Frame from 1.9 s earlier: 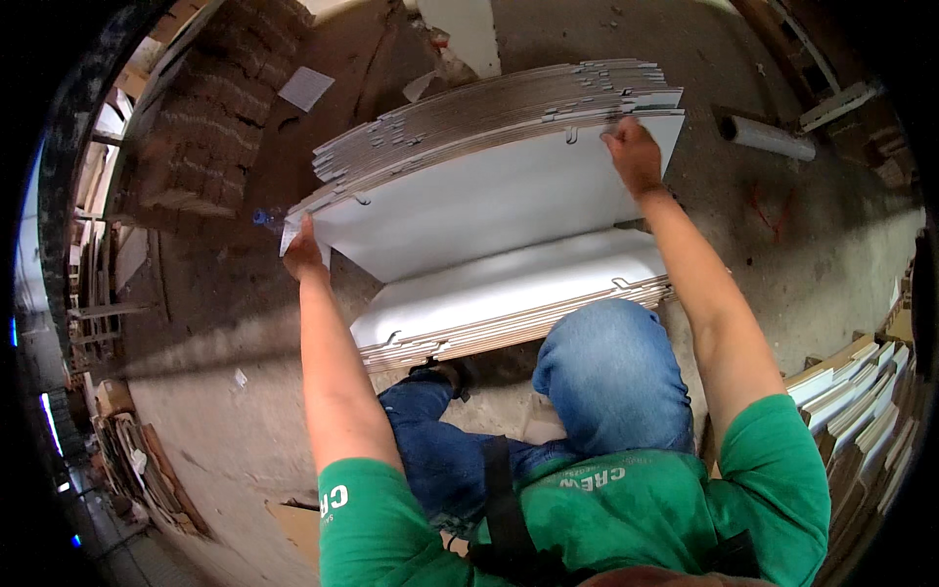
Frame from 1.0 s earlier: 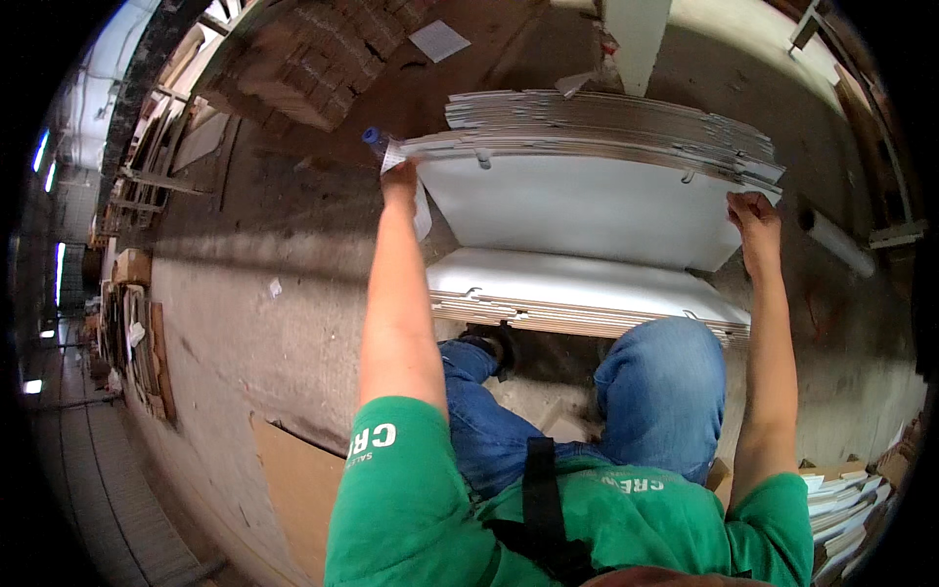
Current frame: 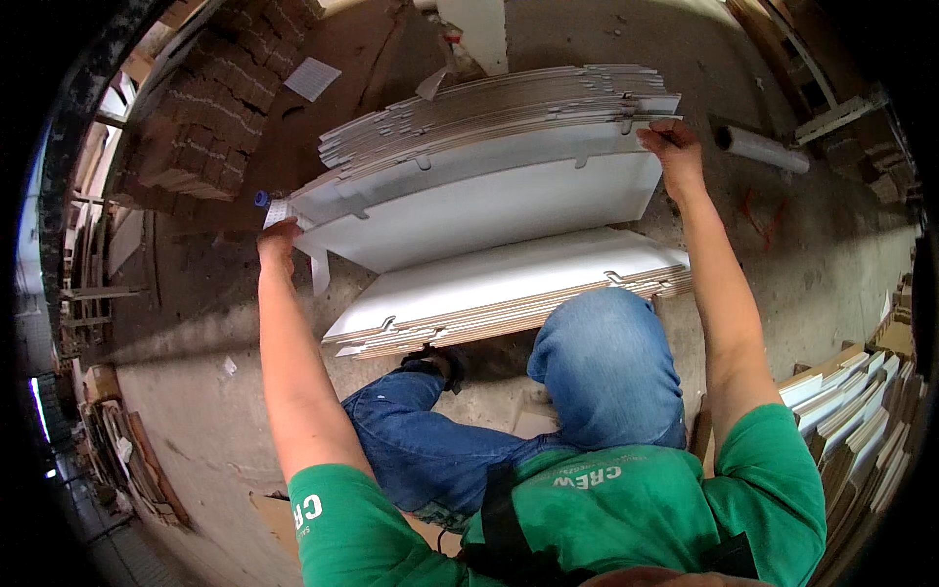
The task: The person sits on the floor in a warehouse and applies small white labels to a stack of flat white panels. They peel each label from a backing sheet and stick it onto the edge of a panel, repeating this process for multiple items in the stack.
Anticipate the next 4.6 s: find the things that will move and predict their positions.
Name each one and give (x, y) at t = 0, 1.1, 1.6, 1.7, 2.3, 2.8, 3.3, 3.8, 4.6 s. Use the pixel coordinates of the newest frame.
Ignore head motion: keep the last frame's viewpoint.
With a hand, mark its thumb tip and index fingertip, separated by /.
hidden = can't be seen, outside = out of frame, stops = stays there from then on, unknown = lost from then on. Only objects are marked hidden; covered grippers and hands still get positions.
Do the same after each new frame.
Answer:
white label backing sheet: (301, 242) (369, 250) (344, 263) (310, 258) (506, 236) (503, 266) (527, 260) (500, 311) (457, 293)
flat white cardboard panel: (484, 210) (500, 279) (500, 279) (500, 279) hidden hidden hidden hidden hidden
flat white cardboard panel: (481, 161) (481, 161) (525, 214) (515, 238) (566, 267) stops
left hand: (299, 226)/(298, 217) (348, 184)/(332, 222) (346, 209)/(324, 220) (317, 221)/(294, 221) (487, 242)/(472, 201) (487, 253)/(478, 214) (521, 252)/(521, 211) (506, 248)/(500, 248) (445, 237)/(447, 240)
right hand: (643, 131)/(654, 133) (620, 156)/(630, 157) (650, 173)/(656, 148) (645, 195)/(658, 176) (569, 214)/(564, 197) (549, 221)/(549, 202) (555, 249)/(558, 233) (544, 240)/(536, 223) (554, 173)/(552, 170)

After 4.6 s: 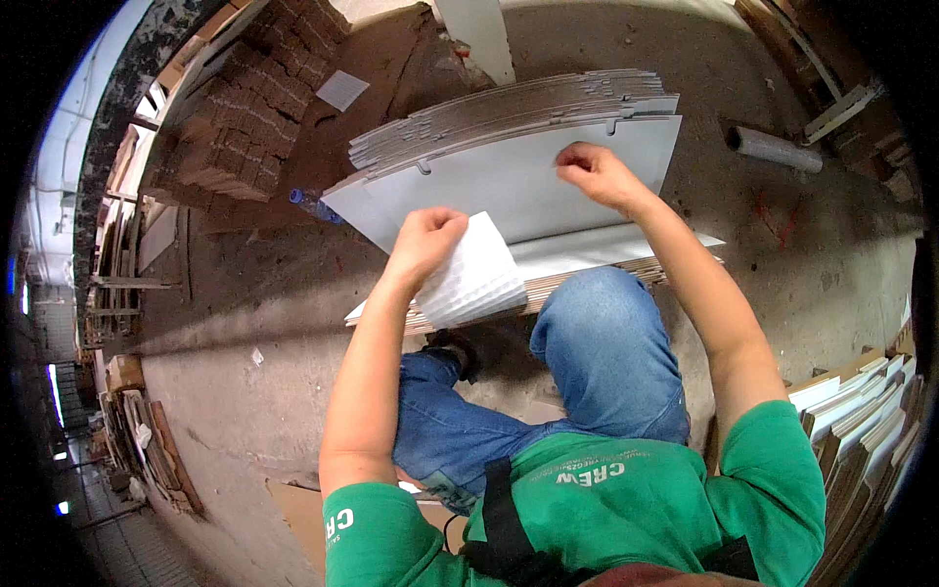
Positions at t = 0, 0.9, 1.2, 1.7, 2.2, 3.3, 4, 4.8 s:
white label backing sheet: (472, 274) (433, 269) (435, 268) (438, 269) (438, 273) (446, 223) (529, 190) (513, 229)
flat white cardboard panel: (502, 185) (502, 185) (531, 181) (534, 201) (555, 249) (555, 249) hidden hidden
flat white cardboard panel: hidden hidden hidden (541, 148) (541, 148) (546, 204) (532, 260) (532, 260)
left hand: (463, 223)/(465, 228) (429, 222)/(428, 230) (430, 220)/(426, 224) (433, 218)/(427, 213) (438, 214)/(440, 220) (428, 157)/(433, 163) (506, 183)/(467, 136) (514, 212)/(499, 172)
right hand: (561, 170)/(560, 168) (637, 148)/(639, 126) (648, 150)/(644, 126) (663, 172)/(659, 148) (634, 135)/(640, 123) (673, 181)/(677, 166) (558, 155)/(534, 170) (545, 202)/(540, 162)

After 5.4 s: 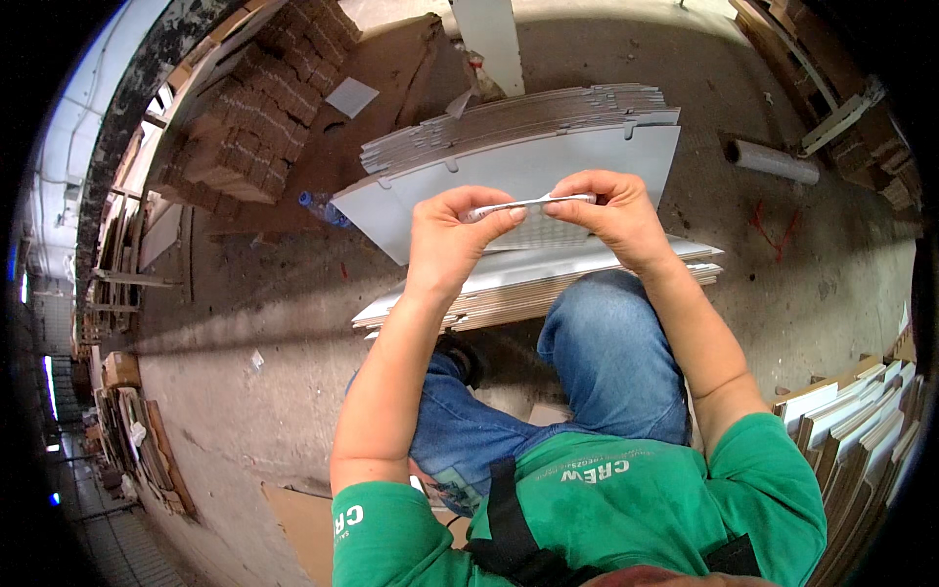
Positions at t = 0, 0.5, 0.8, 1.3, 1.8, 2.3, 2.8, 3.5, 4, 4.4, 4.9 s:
white label backing sheet: (537, 225) (537, 242) (522, 236) (495, 260) (501, 255) (436, 220) (459, 222) (416, 194) (316, 260) (338, 252) (355, 245)
flat white cardboard panel: hidden hidden hidden hidden hidden hidden hidden (529, 188) (498, 203) (500, 200) (509, 267)
left hand: (519, 216)/(511, 206) (502, 217)/(505, 209) (501, 212)/(502, 206) (498, 227)/(504, 203) (489, 231)/(502, 205) (424, 217)/(420, 203) (434, 212)/(427, 199) (354, 176)/(360, 173) (290, 243)/(288, 241) (322, 216)/(324, 226) (340, 200)/(339, 212)
right hand: (556, 210)/(554, 199) (593, 196)/(577, 198) (581, 179)/(577, 161) (503, 222)/(493, 213) (503, 232)/(499, 223) (585, 156)/(584, 162) (631, 144)/(641, 139) (617, 142)/(618, 132) (600, 144)/(608, 138) (625, 141)/(630, 140) (608, 139)/(613, 130)

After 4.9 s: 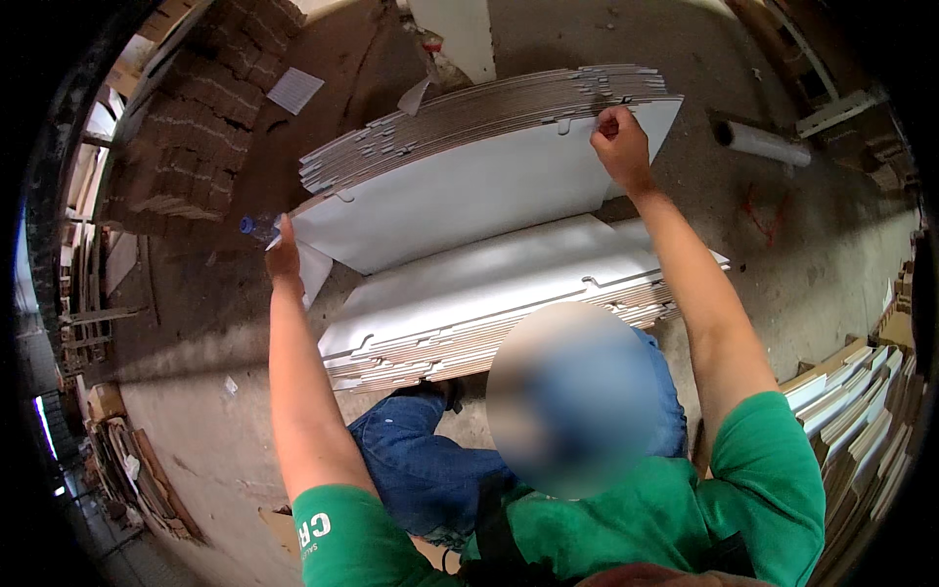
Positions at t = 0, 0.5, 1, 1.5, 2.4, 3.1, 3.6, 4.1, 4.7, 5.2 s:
white label backing sheet: (308, 267) (301, 253) (303, 265) (299, 267) (290, 246) (340, 272) (464, 323) (463, 341) (286, 268) (314, 269)
flat white cardboard panel: hidden (469, 195) (469, 195) (466, 200) (482, 278) hidden hidden hidden hidden hidden
flat white cardboard panel: hidden hidden hidden hidden (460, 202) (487, 389) stops
left hand: (284, 220)/(286, 230) (295, 220)/(289, 231) (271, 219)/(276, 240) (274, 236)/(280, 256) (275, 225)/(276, 236) (318, 275)/(291, 233) (454, 318)/(440, 267) (433, 288)/(431, 261) (242, 260)/(244, 238) (297, 213)/(290, 229)
right hand: (597, 131)/(602, 121) (640, 135)/(648, 133) (592, 130)/(595, 118) (606, 137)/(615, 122) (586, 152)/(582, 117) (591, 232)/(602, 225) (481, 297)/(467, 280) (474, 298)/(471, 290) (594, 135)/(587, 138) (589, 133)/(602, 131)

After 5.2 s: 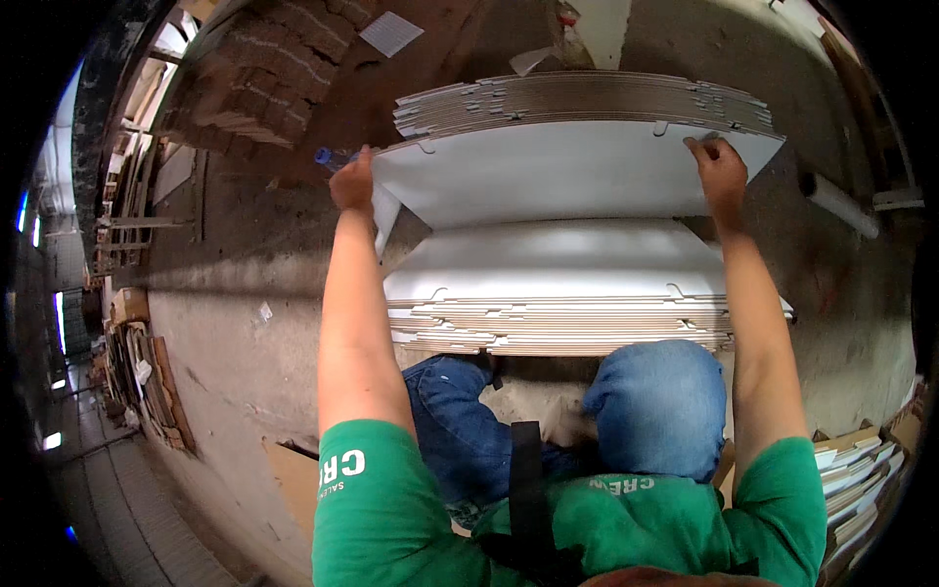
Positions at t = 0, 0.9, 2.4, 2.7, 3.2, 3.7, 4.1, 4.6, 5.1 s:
white label backing sheet: (383, 213) (384, 204) (420, 204) (414, 201) (524, 180) (644, 225) (656, 247) (646, 268) (621, 247)
flat white cardboard panel: hidden hidden (593, 162) (603, 164) (614, 164) (652, 236) (697, 264) stops
left hand: (377, 153)/(365, 168) (370, 151)/(364, 167) (403, 153)/(407, 135) (396, 158)/(386, 160) (464, 175)/(457, 154) (627, 223)/(613, 146) (645, 235)/(640, 189) (641, 235)/(633, 193) (598, 218)/(590, 187)
right hand: (690, 142)/(701, 144) (704, 141)/(718, 141) (736, 136)/(746, 130) (765, 145)/(776, 144) (762, 147)/(772, 135) (788, 264)/(787, 251) (755, 234)/(757, 218) (713, 243)/(710, 222) (744, 163)/(739, 159)

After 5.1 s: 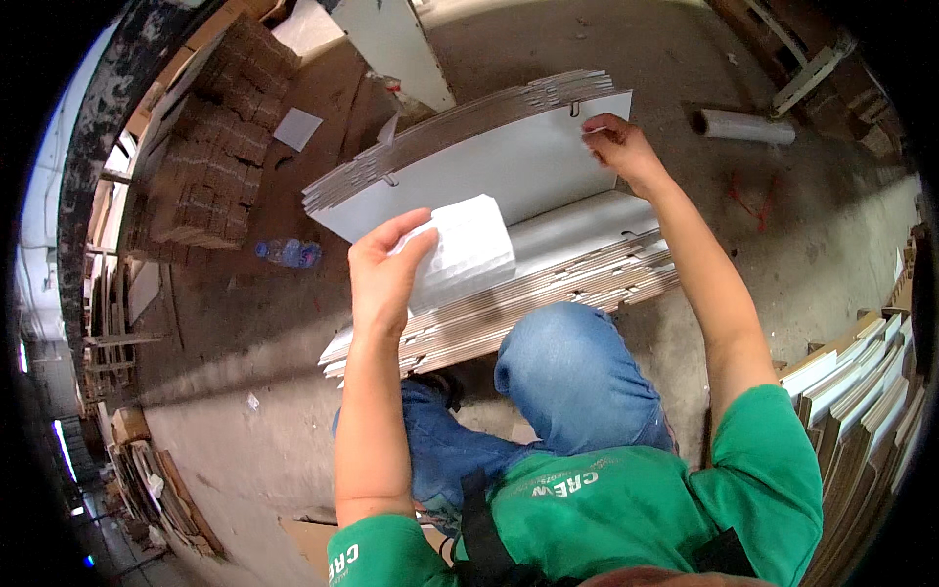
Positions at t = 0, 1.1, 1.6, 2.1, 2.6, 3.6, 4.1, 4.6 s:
white label backing sheet: (462, 252) (429, 263) (427, 268) (432, 266) (424, 266) (460, 227) (468, 250) (460, 261)
flat white cardboard panel: (481, 173) (497, 175) (490, 175) (543, 224) (543, 224) hidden hidden hidden
left hand: (430, 238)/(424, 218) (401, 257)/(396, 241) (397, 258)/(391, 241) (400, 257)/(394, 242) (392, 261)/(386, 246) (440, 240)/(417, 195) (465, 261)/(438, 195) (446, 256)/(436, 219)
right hand: (580, 137)/(577, 135) (634, 105)/(633, 109) (628, 100)/(633, 110) (652, 138)/(669, 169) (585, 111)/(599, 104) (645, 154)/(649, 151) (499, 210)/(485, 167) (489, 232)/(476, 193)

